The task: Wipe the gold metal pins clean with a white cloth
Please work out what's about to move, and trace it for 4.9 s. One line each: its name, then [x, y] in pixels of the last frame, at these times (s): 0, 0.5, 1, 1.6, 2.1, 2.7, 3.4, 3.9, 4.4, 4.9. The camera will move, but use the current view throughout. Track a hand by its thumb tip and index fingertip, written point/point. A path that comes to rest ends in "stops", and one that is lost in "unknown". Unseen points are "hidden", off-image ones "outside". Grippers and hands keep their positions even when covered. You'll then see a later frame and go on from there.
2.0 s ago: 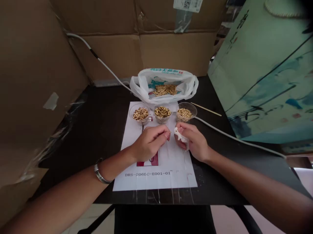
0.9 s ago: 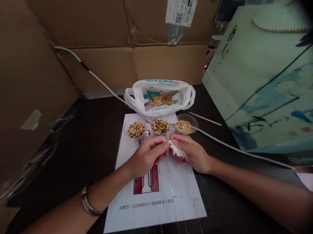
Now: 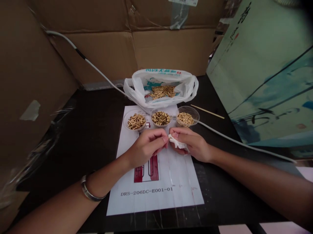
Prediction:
white cloth: [178, 142] [177, 143] [176, 140] [173, 140] [173, 141] [173, 141] [180, 142] [199, 145] [232, 151] [217, 147]
left hand: [169, 138]/[165, 148] [168, 137]/[166, 147] [168, 138]/[167, 148] [168, 138]/[164, 149] [167, 140]/[161, 150] [167, 140]/[162, 150] [167, 138]/[165, 148] [168, 140]/[170, 145] [169, 141]/[173, 144] [172, 143]/[175, 144]
right hand: [171, 135]/[177, 143] [172, 134]/[176, 144] [173, 135]/[174, 144] [175, 139]/[170, 140] [174, 139]/[171, 142] [176, 141]/[170, 142] [177, 132]/[184, 145] unknown

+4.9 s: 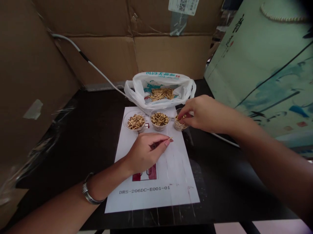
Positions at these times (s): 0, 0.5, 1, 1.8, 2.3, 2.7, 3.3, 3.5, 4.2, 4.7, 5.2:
white cloth: [212, 146] [202, 143] [193, 141] [192, 140] [193, 141] [192, 141] [196, 141] stops
gold metal pin: hidden hidden [176, 135] [170, 138] [172, 141] [171, 141] [174, 141] stops
left hand: [170, 143]/[173, 144] [170, 142]/[172, 144] [169, 140]/[171, 145] [166, 140]/[168, 148] [163, 137]/[165, 146] [167, 138]/[169, 146] [166, 140]/[167, 149] [167, 142]/[167, 151] [169, 142]/[171, 151] [169, 142]/[172, 149] [170, 143]/[173, 149]
right hand: [185, 119]/[180, 120] [184, 117]/[181, 117] [177, 138]/[176, 137] [174, 140]/[172, 136] [173, 144]/[176, 126] [172, 143]/[176, 124] [176, 141]/[183, 121] [177, 141]/[183, 122] [177, 139]/[185, 124] [178, 139]/[189, 129] [178, 140]/[193, 131]

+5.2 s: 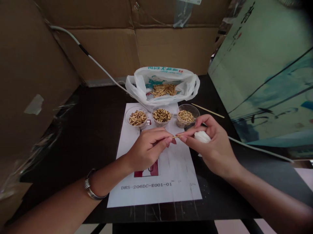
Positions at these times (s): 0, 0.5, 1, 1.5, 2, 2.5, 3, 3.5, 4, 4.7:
white cloth: [202, 137] [201, 137] [198, 139] [196, 140] [196, 141] [196, 141] [197, 141] [199, 141] [201, 145] [204, 141]
left hand: [172, 139]/[175, 146] [172, 140]/[174, 146] [171, 139]/[174, 144] [170, 138]/[173, 138] [170, 139]/[174, 140] [171, 141]/[175, 141] [172, 140]/[175, 141] [173, 142]/[175, 139] [175, 143]/[177, 136] [171, 141]/[175, 136]
right hand: [181, 136]/[197, 127] [180, 137]/[197, 128] [180, 137]/[178, 134] [181, 139]/[177, 138] [181, 140]/[177, 140] [181, 141]/[179, 143] [181, 141]/[179, 142] [182, 140]/[180, 139] stops

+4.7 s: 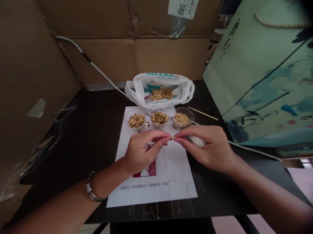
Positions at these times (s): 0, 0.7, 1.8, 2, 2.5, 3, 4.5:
white cloth: [197, 141] [198, 142] [157, 104] [151, 98] [163, 111] [179, 129] hidden
left hand: [168, 142]/[171, 137] [169, 142]/[170, 139] [176, 157]/[177, 157] [176, 156]/[177, 156] [175, 155]/[176, 155] [170, 144]/[173, 140] [170, 140]/[172, 139]

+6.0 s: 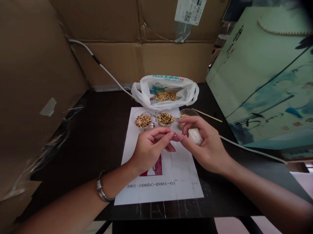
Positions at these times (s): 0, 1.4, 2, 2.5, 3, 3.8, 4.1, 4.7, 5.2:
white cloth: [195, 136] [178, 135] [181, 138] [181, 145] [190, 149] [193, 152] [194, 152] [198, 154] [194, 150]
gold metal pin: [174, 133] hidden hidden hidden [178, 140] [178, 138] [178, 139] [180, 143] hidden
left hand: [173, 134]/[174, 133] [176, 136]/[177, 134] [175, 136]/[177, 136] [177, 141]/[178, 140] [176, 142]/[179, 140] [175, 143]/[178, 143] [175, 142]/[177, 143] [175, 146]/[180, 146] [172, 138]/[172, 141]
right hand: [182, 136]/[179, 125] [180, 136]/[176, 130] [179, 139]/[176, 134] [180, 142]/[181, 146] [185, 132]/[188, 141] [183, 135]/[184, 143] [183, 135]/[185, 143] [182, 138]/[187, 145] [182, 136]/[186, 142]

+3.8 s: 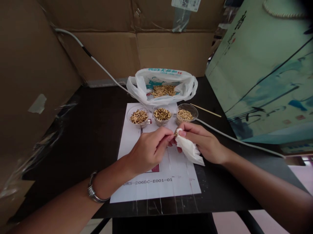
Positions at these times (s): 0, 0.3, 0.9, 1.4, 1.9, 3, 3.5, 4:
white cloth: [189, 149] [190, 149] [194, 150] [191, 146] [188, 144] [191, 139] [183, 139] [180, 138]
left hand: [171, 139]/[174, 140] [171, 139]/[174, 139] [171, 143]/[176, 142] [168, 135]/[169, 138] [168, 133]/[167, 132] [174, 135]/[174, 139] [172, 133]/[173, 134] [170, 134]/[170, 134]
right hand: [179, 131]/[180, 140] [179, 131]/[181, 139] [179, 134]/[183, 141] [179, 132]/[183, 138] [176, 137]/[175, 136] [175, 144]/[183, 136] [176, 136]/[177, 130] [173, 144]/[174, 133]

